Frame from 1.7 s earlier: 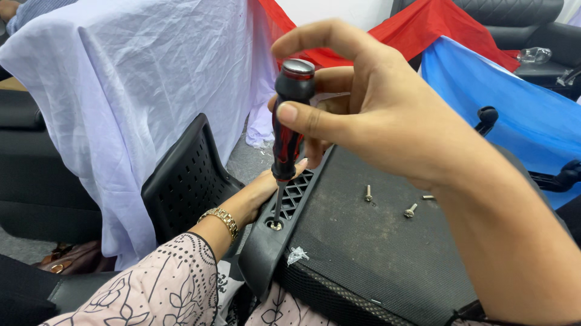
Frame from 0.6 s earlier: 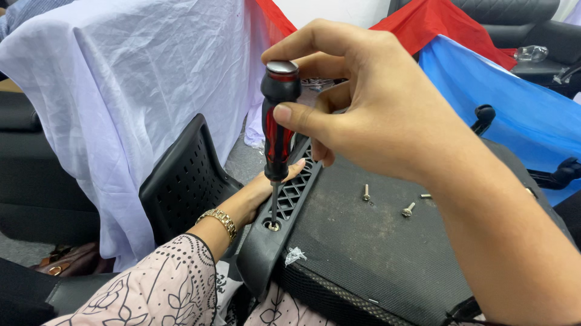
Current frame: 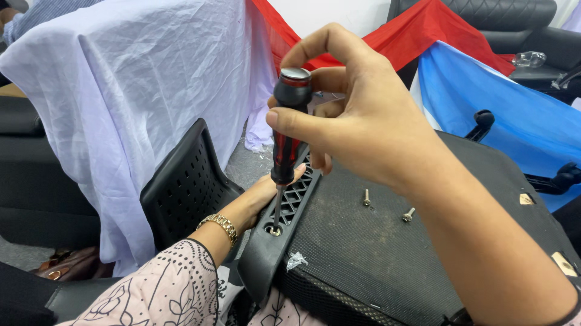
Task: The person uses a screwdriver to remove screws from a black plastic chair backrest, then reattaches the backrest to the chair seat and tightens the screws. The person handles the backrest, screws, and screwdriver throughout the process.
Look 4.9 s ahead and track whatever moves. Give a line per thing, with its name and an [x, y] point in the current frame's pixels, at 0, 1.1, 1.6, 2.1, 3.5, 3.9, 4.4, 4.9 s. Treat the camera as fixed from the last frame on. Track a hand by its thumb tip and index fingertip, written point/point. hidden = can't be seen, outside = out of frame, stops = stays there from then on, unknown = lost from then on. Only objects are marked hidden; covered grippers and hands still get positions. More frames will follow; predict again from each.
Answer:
black and red screwdriver: [286, 148] [290, 152] [281, 148] [284, 152] [274, 148] [271, 152] [271, 151] [275, 155]
silver screw: [275, 232] [272, 234] [272, 231] [274, 232] [269, 230] [270, 232] [270, 232] [263, 234]
left hand: [302, 166]/[299, 180] [299, 169]/[301, 183] [308, 165]/[304, 129] [309, 167]/[306, 140] [319, 154]/[317, 119] [312, 163]/[309, 131] [310, 164]/[306, 133] [315, 162]/[316, 141]
right hand: [271, 125]/[289, 76] [265, 127]/[308, 88] [283, 128]/[274, 86] [264, 123]/[300, 79] [274, 134]/[263, 89] [256, 126]/[285, 92] [273, 134]/[277, 88] [248, 138]/[254, 57]

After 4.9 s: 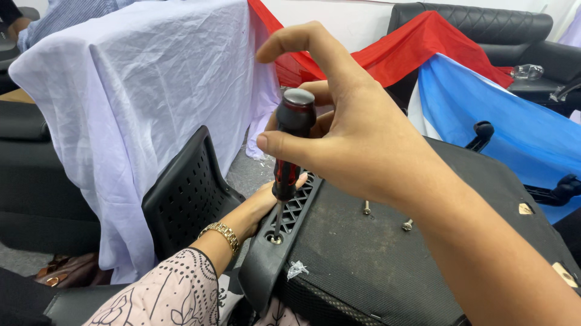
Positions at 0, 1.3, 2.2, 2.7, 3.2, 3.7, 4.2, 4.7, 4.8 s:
black and red screwdriver: [289, 164] [296, 165] [283, 161] [281, 161] [268, 168] [278, 165] [278, 167] [280, 161] [277, 161]
left hand: [321, 171]/[321, 151] [300, 181]/[303, 187] [308, 175]/[302, 149] [311, 168]/[314, 175] [314, 167]/[313, 159] [319, 167]/[315, 142] [313, 154]/[315, 148] [317, 170]/[310, 137] [315, 171]/[310, 138]
right hand: [264, 147]/[272, 72] [296, 152]/[308, 125] [281, 148]/[291, 114] [275, 156]/[247, 100] [248, 156]/[274, 114] [266, 148]/[255, 100] [270, 154]/[271, 117] [276, 139]/[283, 104] [269, 145]/[282, 108]

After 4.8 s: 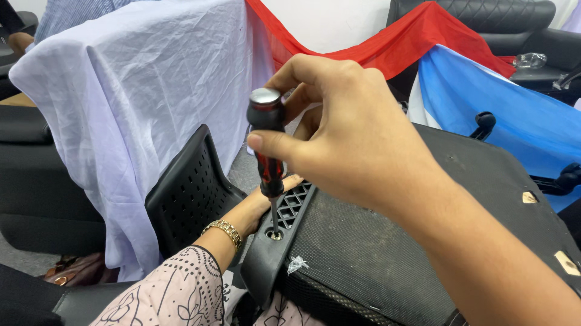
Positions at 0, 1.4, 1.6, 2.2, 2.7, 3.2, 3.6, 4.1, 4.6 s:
black and red screwdriver: [270, 162] [295, 156] [289, 158] [290, 159] [291, 154] [293, 156] [283, 156] stops
left hand: [313, 169]/[308, 136] [308, 171]/[307, 188] [308, 171]/[308, 190] [309, 173]/[308, 186] [307, 172]/[305, 182] [307, 173]/[305, 187] stops
right hand: [260, 146]/[274, 107] [288, 142]/[289, 85] [282, 146]/[248, 99] [280, 143]/[308, 102] [290, 135]/[273, 94] [265, 142]/[309, 87] [274, 137]/[262, 89] [263, 139]/[305, 105] [273, 146]/[245, 96]

